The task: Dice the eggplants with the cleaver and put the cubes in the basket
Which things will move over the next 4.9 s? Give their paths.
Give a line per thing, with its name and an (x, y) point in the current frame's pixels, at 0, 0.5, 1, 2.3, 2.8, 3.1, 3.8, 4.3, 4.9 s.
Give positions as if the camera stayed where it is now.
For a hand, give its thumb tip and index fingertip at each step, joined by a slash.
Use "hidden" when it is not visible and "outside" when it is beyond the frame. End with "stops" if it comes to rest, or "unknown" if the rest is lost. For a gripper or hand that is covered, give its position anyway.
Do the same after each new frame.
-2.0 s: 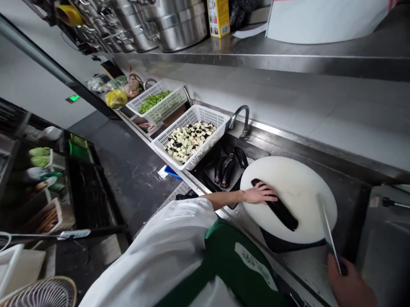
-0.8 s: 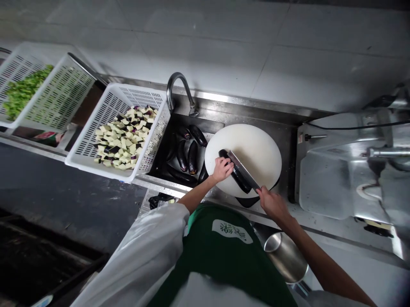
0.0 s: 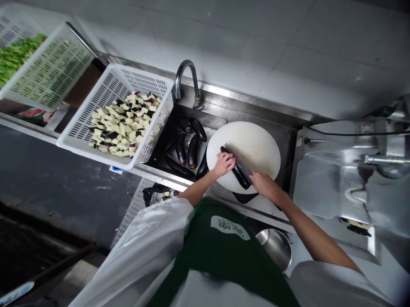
steel cleaver: (241, 165) (239, 168) (235, 167) (247, 193) (257, 168) (241, 153) (248, 168) (248, 169) (278, 207)
left hand: (235, 162)/(235, 161) (227, 167)/(228, 165) (225, 169)/(226, 165) (226, 167)/(227, 162) (230, 158)/(230, 155) (236, 157)/(237, 152) (236, 158)/(236, 152) (236, 158)/(235, 153) (230, 178)/(248, 164)
right hand: (249, 176)/(251, 179) (250, 189)/(252, 191) (245, 188)/(245, 190) (268, 224)/(266, 222) (274, 192)/(276, 194) (259, 171)/(256, 167) (268, 187)/(263, 188) (261, 194)/(262, 196) (283, 233)/(281, 236)

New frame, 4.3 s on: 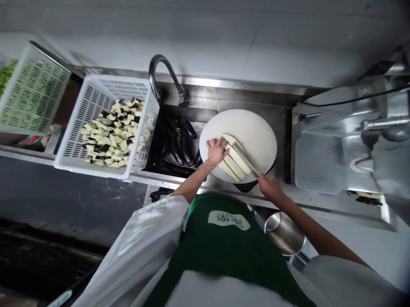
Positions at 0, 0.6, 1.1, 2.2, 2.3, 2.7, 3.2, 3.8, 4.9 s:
steel cleaver: (243, 159) (279, 191) (263, 152) (254, 149) (253, 150) (253, 143) (248, 140) (241, 139) (225, 141)
left hand: (229, 150)/(228, 145) (227, 171)/(243, 154) (241, 169)/(242, 146) (238, 164)/(242, 152) (238, 164)/(242, 153) (235, 163)/(237, 151) (232, 162)/(231, 148) (226, 158)/(224, 148) (217, 155)/(217, 147)
right hand: (259, 181)/(262, 183) (287, 216)/(286, 219) (265, 178)/(264, 174) (260, 170)/(261, 170) (257, 168)/(257, 169) (257, 166)/(258, 166) (252, 162)/(252, 163) (245, 162)/(245, 163) (230, 164)/(232, 165)

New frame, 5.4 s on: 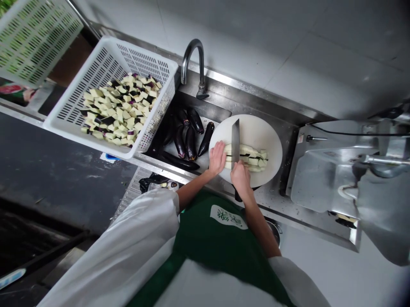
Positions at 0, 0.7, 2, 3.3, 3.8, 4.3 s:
steel cleaver: (235, 142) (231, 144) (274, 140) (242, 178) (235, 175) hidden
left hand: (225, 154)/(225, 143) (212, 155)/(213, 151) (228, 170)/(231, 150) (242, 170)/(242, 154) (242, 168)/(240, 156) (239, 164)/(239, 151)
right hand: (236, 165)/(236, 165) (232, 167)/(232, 169) (270, 165)/(267, 169) (237, 183)/(237, 188) (227, 178)/(227, 182) unknown

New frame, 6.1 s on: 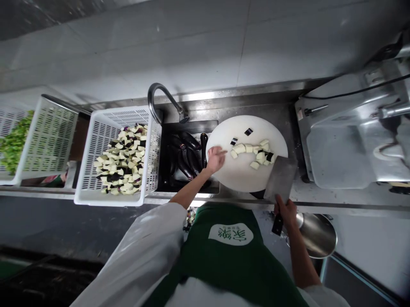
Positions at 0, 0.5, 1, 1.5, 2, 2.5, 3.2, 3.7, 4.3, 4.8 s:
steel cleaver: (281, 181) (256, 179) (234, 178) (229, 178) (200, 174) (196, 164) (223, 171) (289, 193) (277, 167) (251, 167)
left hand: (225, 155)/(228, 154) (193, 180)/(197, 180) (188, 198)/(192, 198) (190, 199)/(194, 199) (185, 203)/(189, 202) (173, 212)/(178, 210) (160, 181)/(165, 176) (238, 138)/(238, 127) (241, 168)/(244, 147) (258, 169)/(260, 156)

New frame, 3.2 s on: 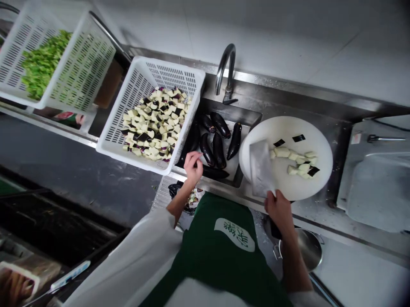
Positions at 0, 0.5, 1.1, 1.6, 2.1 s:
steel cleaver: (262, 169) (327, 213) (315, 182) (289, 174) (290, 179)
left hand: (199, 158)/(204, 155) (288, 141)/(289, 128) (278, 172)/(288, 152) (294, 178)/(302, 166) (300, 179)/(308, 170)
right hand: (266, 192)/(266, 198) (320, 227)/(313, 236) (309, 196)/(308, 204) (284, 185)/(282, 191) (283, 187)/(278, 193)

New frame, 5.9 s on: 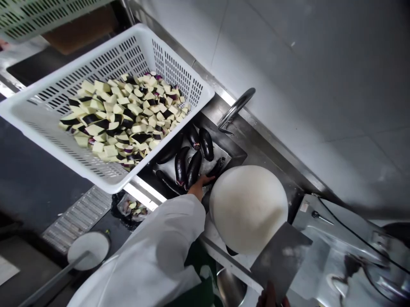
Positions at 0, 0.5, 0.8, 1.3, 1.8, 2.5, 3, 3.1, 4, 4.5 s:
steel cleaver: (267, 241) (261, 237) (255, 232) (266, 246) (262, 252) (262, 238) (258, 243) (259, 241) (263, 246) (272, 259)
purple eggplant: (212, 174) (206, 180) (202, 185) (248, 214) (237, 216) (237, 211) (238, 211) (239, 210) (261, 201) (259, 192)

